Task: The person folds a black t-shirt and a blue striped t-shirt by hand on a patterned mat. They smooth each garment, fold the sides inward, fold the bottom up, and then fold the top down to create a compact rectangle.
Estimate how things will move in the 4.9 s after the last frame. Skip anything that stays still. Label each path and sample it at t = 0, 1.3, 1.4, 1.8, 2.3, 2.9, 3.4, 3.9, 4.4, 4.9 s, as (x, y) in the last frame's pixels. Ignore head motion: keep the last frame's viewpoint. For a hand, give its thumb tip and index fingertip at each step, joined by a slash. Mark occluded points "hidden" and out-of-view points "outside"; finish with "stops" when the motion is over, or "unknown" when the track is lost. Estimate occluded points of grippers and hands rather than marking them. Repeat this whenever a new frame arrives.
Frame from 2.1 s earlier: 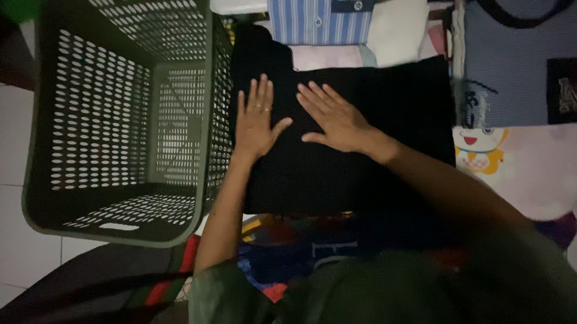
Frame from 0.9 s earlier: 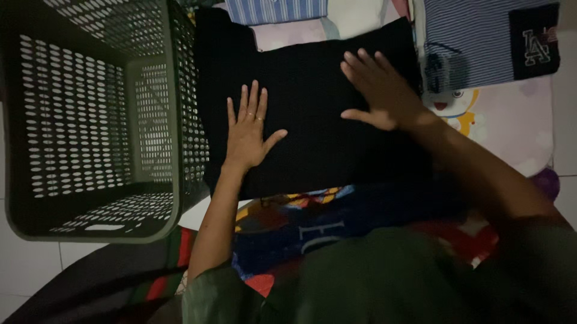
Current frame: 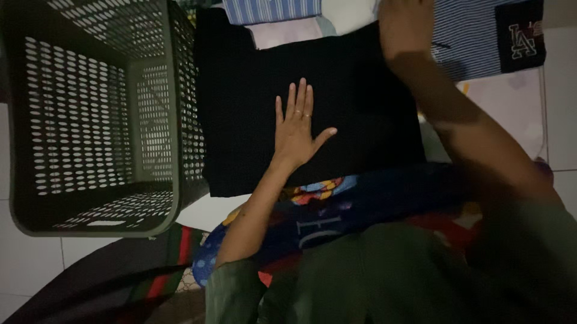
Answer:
black t-shirt: (305, 108) (306, 113) (306, 113) (306, 113) (306, 109) (307, 111) (305, 113) (304, 110) (308, 96) (306, 104)
left hand: (337, 130)/(307, 86) (278, 114)/(255, 72) (261, 110)/(232, 74) (254, 109)/(225, 78) (257, 98)/(233, 67) (238, 185)/(230, 176) (238, 178)/(240, 174) (257, 143)/(249, 107) (269, 160)/(256, 124) (225, 196)/(229, 193)
right hand: (395, 9)/(393, 9) (334, 122)/(342, 69) (340, 117)/(354, 65) (346, 129)/(357, 80) (349, 114)/(355, 67) (388, 155)/(393, 139) (386, 133)/(381, 148) (349, 120)/(351, 77) (348, 103)/(352, 60) (383, 166)/(378, 157)

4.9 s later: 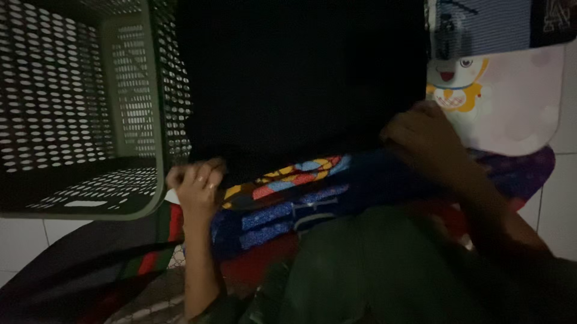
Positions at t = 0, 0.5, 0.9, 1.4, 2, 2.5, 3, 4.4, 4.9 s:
black t-shirt: (305, 72) (311, 88) (304, 86) (304, 86) (304, 86) (305, 86) (308, 91) (312, 62) (310, 62)
left hand: (216, 172)/(220, 170) (246, 169)/(232, 142) (296, 133)/(280, 89) (243, 115)/(208, 81) (221, 117)/(189, 96) (215, 178)/(210, 168) (213, 187)/(205, 177) (212, 128)/(196, 129) (184, 125)/(175, 124)
right hand: (387, 144)/(382, 134) (379, 139)/(375, 112) (322, 119)/(323, 69) (352, 87)/(374, 34) (364, 145)/(393, 92) (389, 158)/(385, 153) (400, 161)/(411, 147) (433, 81)/(439, 74) (435, 83)/(456, 62)

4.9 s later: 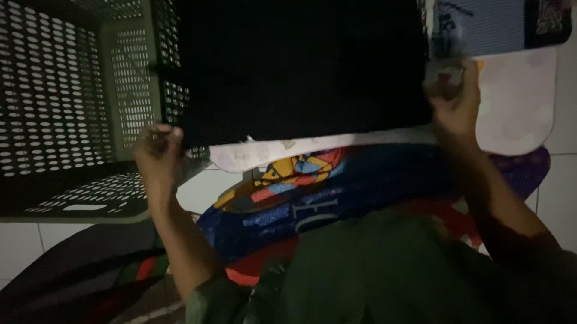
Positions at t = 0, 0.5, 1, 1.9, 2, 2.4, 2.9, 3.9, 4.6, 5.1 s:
black t-shirt: (303, 65) (302, 74) (300, 80) (293, 82) (293, 82) (291, 79) (290, 80) (289, 81) (292, 74) (293, 76)
left hand: (179, 127)/(170, 126) (193, 144)/(185, 132) (201, 152)/(173, 139) (211, 130)/(182, 119) (200, 127)/(182, 119) (184, 85)/(183, 90) (178, 84)/(176, 90) (234, 119)/(184, 105) (191, 145)/(182, 145) (179, 151)/(185, 155)
right hand: (425, 85)/(445, 65) (412, 111)/(422, 93) (410, 105)/(416, 87) (362, 107)/(373, 64) (340, 98)/(342, 67) (225, 90)/(230, 74) (232, 72)/(238, 67) (235, 128)/(224, 80) (189, 57)/(190, 38) (183, 59)/(188, 47)

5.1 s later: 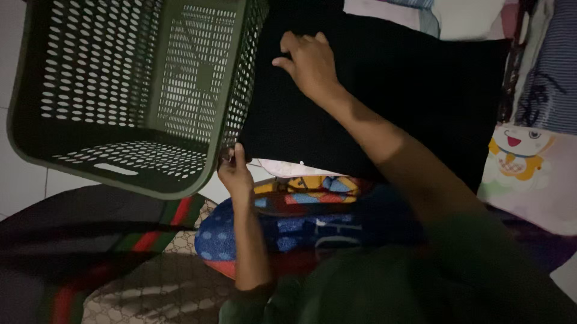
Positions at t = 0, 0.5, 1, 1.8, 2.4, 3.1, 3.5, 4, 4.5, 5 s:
left hand: (236, 144)/(239, 149) (304, 149)/(270, 121) (325, 168)/(293, 132) (380, 206)/(363, 152) (392, 184)/(373, 130) (403, 147)/(390, 104) (397, 121)/(377, 77) (276, 108)/(261, 93) (270, 101)/(269, 95) (256, 107)/(265, 100)
right hand: (274, 59)/(284, 50) (302, 151)/(287, 117) (357, 190)/(340, 146) (401, 210)/(383, 158) (407, 182)/(413, 131) (395, 154)/(407, 103) (391, 131)/(408, 79) (405, 122)/(428, 75) (322, 93)/(334, 76) (314, 147)/(307, 145)

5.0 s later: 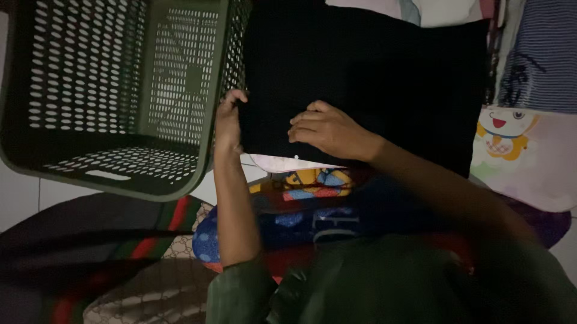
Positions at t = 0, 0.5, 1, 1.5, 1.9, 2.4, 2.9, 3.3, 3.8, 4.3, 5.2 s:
black t-shirt: (361, 92) (361, 97) (361, 97) (361, 97) (361, 97) (361, 97) (361, 97) (361, 97) (360, 98) (362, 97) (349, 127)
left hand: (241, 105)/(249, 97) (255, 111)/(233, 89) (320, 131)/(284, 91) (331, 175)/(327, 127) (357, 155)/(336, 108) (365, 110)/(345, 64) (333, 78)/(293, 41) (279, 40)/(236, 23) (257, 25)/outside outside (231, 104)/(220, 105)
right hand: (299, 139)/(292, 138) (303, 147)/(295, 129) (341, 142)/(346, 93) (352, 165)/(359, 113) (367, 148)/(378, 99) (364, 113)/(372, 72) (345, 102)/(350, 51) (360, 96)/(366, 46) (438, 50)/(451, 36) (456, 36)/(470, 40) (440, 130)/(441, 117)

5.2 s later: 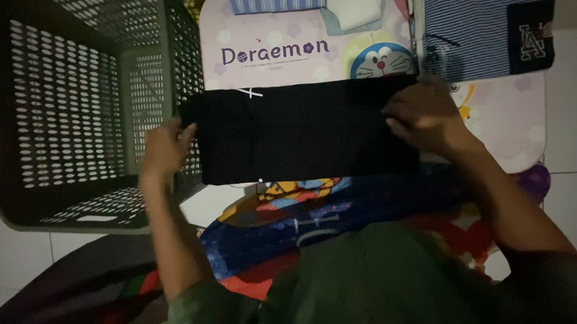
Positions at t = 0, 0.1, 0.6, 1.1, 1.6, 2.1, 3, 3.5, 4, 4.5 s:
black t-shirt: (305, 131) (304, 133) (304, 131) (304, 131) (309, 132) (313, 130) (314, 130) (315, 128) (314, 127) (310, 116)
left hand: (192, 129)/(182, 132) (212, 110)/(174, 87) (318, 128)/(291, 84) (304, 98)/(291, 75) (261, 90)/(256, 79) (261, 67)/(231, 36) (211, 54)/(201, 58) (203, 45)/(193, 46) (202, 53)/(189, 51) (185, 109)/(187, 90)
right hand: (388, 121)/(386, 107) (375, 124)/(376, 97) (339, 126)/(358, 72) (367, 97)/(374, 72) (387, 110)/(395, 103) (384, 131)/(388, 112) (309, 134)/(311, 88) (278, 131)/(274, 82) (274, 121)/(270, 80) (245, 113)/(242, 103)

